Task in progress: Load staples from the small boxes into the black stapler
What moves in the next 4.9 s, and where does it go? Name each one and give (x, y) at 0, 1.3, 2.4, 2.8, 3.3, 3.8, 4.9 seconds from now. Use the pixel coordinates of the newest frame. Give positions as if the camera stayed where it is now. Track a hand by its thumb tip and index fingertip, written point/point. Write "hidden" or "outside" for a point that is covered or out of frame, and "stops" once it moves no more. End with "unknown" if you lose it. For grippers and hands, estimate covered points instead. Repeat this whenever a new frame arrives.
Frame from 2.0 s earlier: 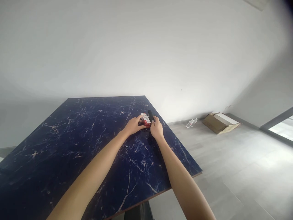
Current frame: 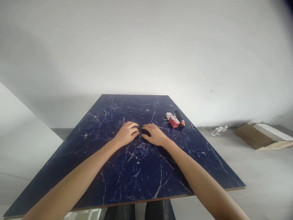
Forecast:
black stapler with orange button: (179, 120) (179, 120) (142, 118) (106, 124) (107, 123) (110, 124) (115, 120)
red and white staple box: hidden hidden hidden hidden (104, 124) (101, 125) (110, 126)
red and white staple box: (174, 122) (174, 122) (137, 125) hidden hidden hidden hidden
small white box with black print: (169, 116) (169, 116) (136, 117) (106, 119) stops
left hand: (139, 132)/(139, 134) (140, 133)/(135, 136) (107, 127)/(110, 124) (101, 123)/(103, 122) (102, 132)/(101, 120) (100, 127)/(101, 126) (105, 126)/(108, 121)
right hand: (143, 135)/(141, 129) (146, 132)/(144, 126) (143, 120)/(146, 117) (108, 122)/(115, 121) (116, 114)/(114, 118) (126, 119)/(121, 118) (132, 122)/(132, 121)

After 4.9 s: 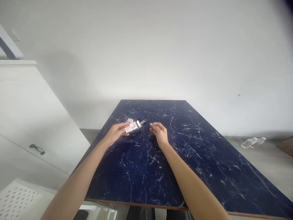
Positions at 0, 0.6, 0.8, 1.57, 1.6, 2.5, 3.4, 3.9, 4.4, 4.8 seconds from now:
black stapler with orange button: (142, 123) (142, 123) (142, 123) (142, 123) (142, 123) (142, 123) (142, 123) (132, 126) (129, 127) (130, 127)
red and white staple box: (132, 127) (139, 130) (140, 130) (137, 127) (136, 127) (119, 120) (117, 134) (116, 133) (120, 133) (127, 137)
left hand: (129, 127)/(131, 123) (136, 131)/(137, 127) (137, 132)/(138, 128) (135, 130)/(137, 124) (134, 130)/(137, 123) (115, 121)/(116, 120) (115, 122)/(118, 125) (110, 122)/(113, 121) (118, 124)/(120, 124) (126, 126)/(124, 118)
right hand: (153, 124)/(152, 124) (148, 126)/(148, 126) (148, 126)/(147, 127) (144, 128)/(141, 126) (143, 128)/(140, 126) (139, 134)/(141, 126) (142, 133)/(142, 126) (136, 125)/(141, 117) (126, 135)/(139, 116) (127, 137)/(137, 116)

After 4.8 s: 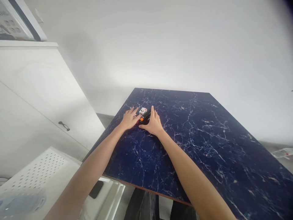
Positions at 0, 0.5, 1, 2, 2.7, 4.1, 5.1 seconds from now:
black stapler with orange button: (146, 117) (157, 125) (190, 151) (180, 129) (187, 129) (184, 130) (202, 133)
red and white staple box: (141, 127) (153, 134) (170, 143) (161, 148) stops
red and white staple box: hidden hidden hidden (160, 132) (172, 131) (165, 140) (169, 135)
small white box with black print: (143, 111) (155, 115) (183, 136) (180, 122) stops
left hand: (140, 116)/(138, 108) (150, 122)/(157, 117) (170, 145)/(175, 132) (163, 138)/(162, 127) (174, 141)/(175, 127) (164, 131)/(167, 126) (165, 135)/(168, 133)
right hand: (140, 127)/(153, 107) (153, 135)/(160, 112) (180, 159)/(190, 130) (184, 134)/(182, 125) (171, 135)/(169, 134) (187, 135)/(186, 130) (174, 143)/(173, 138)

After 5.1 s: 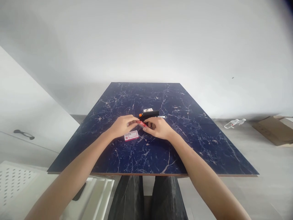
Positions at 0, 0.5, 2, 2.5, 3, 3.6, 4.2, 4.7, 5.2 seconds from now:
red and white staple box: (142, 124) (145, 121) (137, 119) stops
strip of metal staples: hidden hidden hidden hidden hidden hidden hidden (147, 125) (151, 120)
left hand: (137, 124)/(140, 122) (138, 120)/(142, 114) (131, 116)/(132, 114) (134, 116)/(134, 113) stops
right hand: (145, 130)/(145, 125) (145, 127)/(146, 119) (152, 118)/(149, 115) (150, 122)/(146, 120) (153, 117)/(150, 118) (150, 121)/(148, 120) (151, 122)/(149, 121) (150, 127)/(148, 126) (151, 121)/(151, 119)

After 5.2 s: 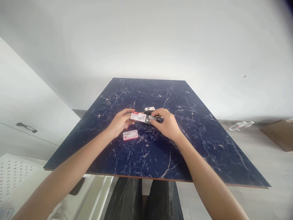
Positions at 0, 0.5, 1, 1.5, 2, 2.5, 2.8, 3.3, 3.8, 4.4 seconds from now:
red and white staple box: (139, 117) (132, 109) (133, 110) (135, 114) (138, 123) (139, 126) stops
strip of metal staples: (152, 118) (160, 108) (151, 113) (159, 111) (165, 109) (162, 116) (162, 116) (170, 108) (164, 112) (162, 115)
right hand: (152, 119)/(152, 117) (161, 109)/(159, 106) (151, 116)/(150, 108) (148, 121)/(144, 112) (167, 113)/(167, 112) (166, 118)/(162, 117) (165, 115)/(162, 114) (171, 109)/(171, 106) (167, 111)/(165, 111) (163, 113)/(162, 114)

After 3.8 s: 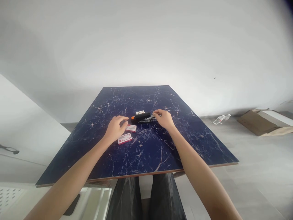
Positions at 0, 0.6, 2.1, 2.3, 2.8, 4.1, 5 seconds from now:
right hand: (155, 114)/(153, 115) (152, 116)/(152, 118) (151, 116)/(153, 119) (152, 116)/(152, 118) (153, 117)/(151, 116) (154, 118)/(152, 115) (150, 119)/(149, 116)

